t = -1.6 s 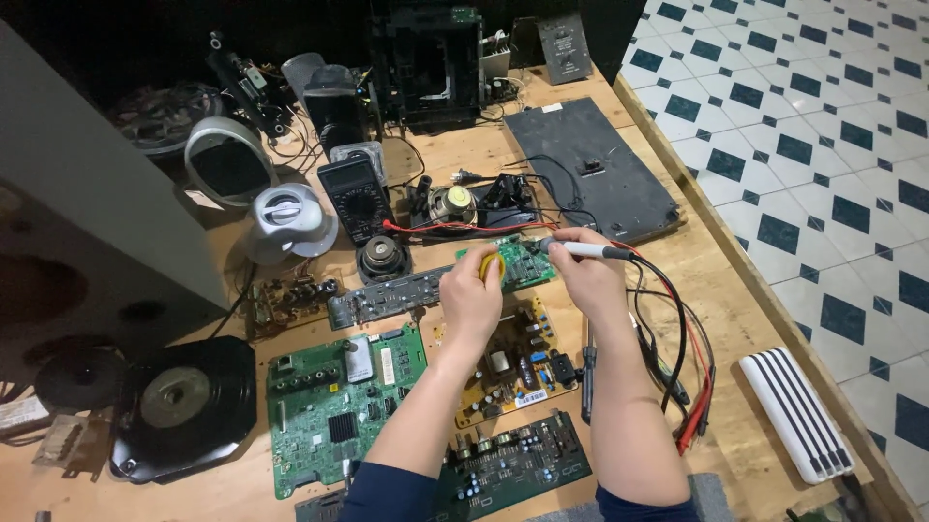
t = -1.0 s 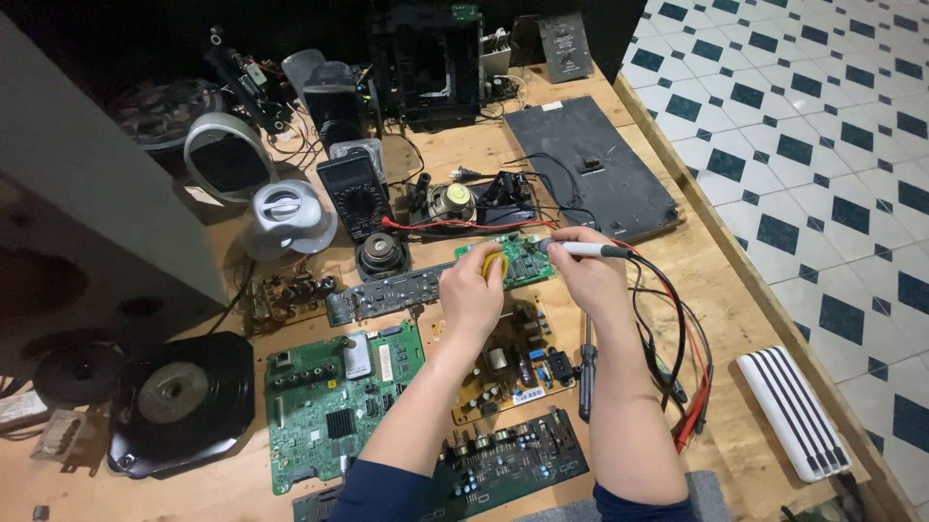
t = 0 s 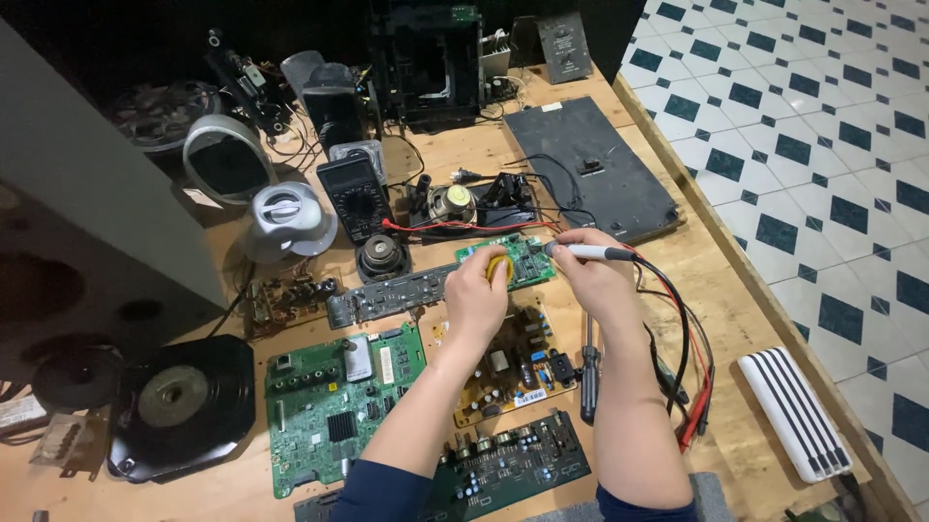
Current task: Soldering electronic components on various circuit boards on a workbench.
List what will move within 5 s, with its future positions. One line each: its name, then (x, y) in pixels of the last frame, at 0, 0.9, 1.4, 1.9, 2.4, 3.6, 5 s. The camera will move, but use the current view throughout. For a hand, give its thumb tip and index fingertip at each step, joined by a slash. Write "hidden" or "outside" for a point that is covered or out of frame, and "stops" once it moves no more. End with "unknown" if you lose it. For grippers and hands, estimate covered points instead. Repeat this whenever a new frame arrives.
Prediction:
white soldering iron: (586, 252) (595, 248) (606, 248) (603, 246) (601, 246) (622, 243) (617, 249)
right hand: (555, 252)/(556, 241) (565, 247)/(566, 236) (572, 249)/(573, 238) (570, 248)/(572, 239) (568, 245)/(568, 234) (588, 242)/(594, 232) (583, 252)/(585, 246)

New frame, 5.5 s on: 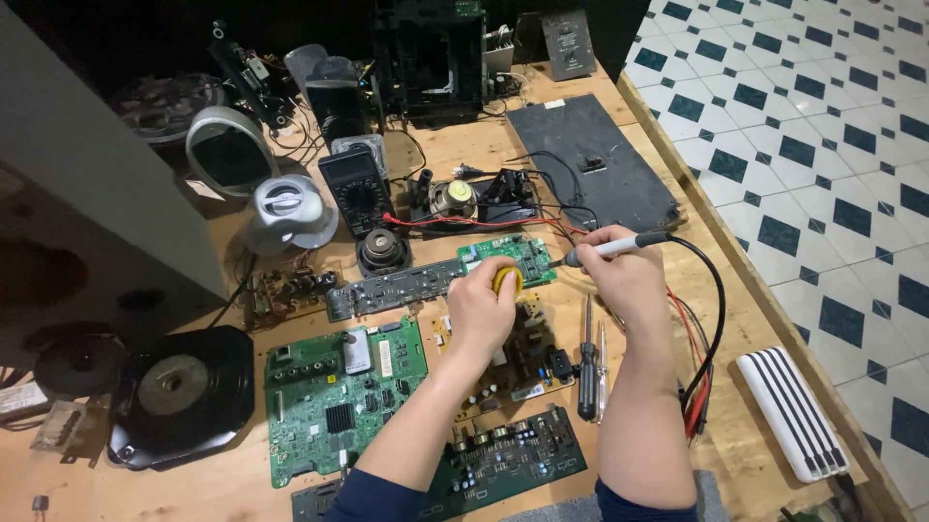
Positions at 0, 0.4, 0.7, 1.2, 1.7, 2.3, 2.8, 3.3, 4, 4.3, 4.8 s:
white soldering iron: (610, 249) (604, 249) (605, 247) (603, 248) (599, 250) (599, 250) (596, 249) (591, 249) (586, 252) (591, 251) (578, 253)
yellow solder spool: (507, 281) (507, 282) (506, 280) (504, 281) (505, 279) (505, 279) (493, 273) (497, 274) (491, 278) stops
left hand: (511, 274)/(516, 264) (511, 275)/(515, 263) (511, 274)/(514, 262) (510, 273)/(514, 261) (509, 271)/(513, 258) (510, 272)/(513, 261) (497, 265)/(500, 255) (502, 268)/(505, 257) (494, 272)/(499, 263) (486, 266)/(491, 256) (487, 269)/(492, 260)
right hand: (581, 257)/(580, 251) (577, 255)/(577, 250) (579, 254)/(577, 248) (577, 255)/(576, 246) (572, 255)/(572, 247) (570, 252)/(572, 246) (566, 252)/(566, 246) (561, 252)/(561, 246) (552, 253)/(555, 246) (557, 250)/(554, 246) (547, 257)/(546, 255)

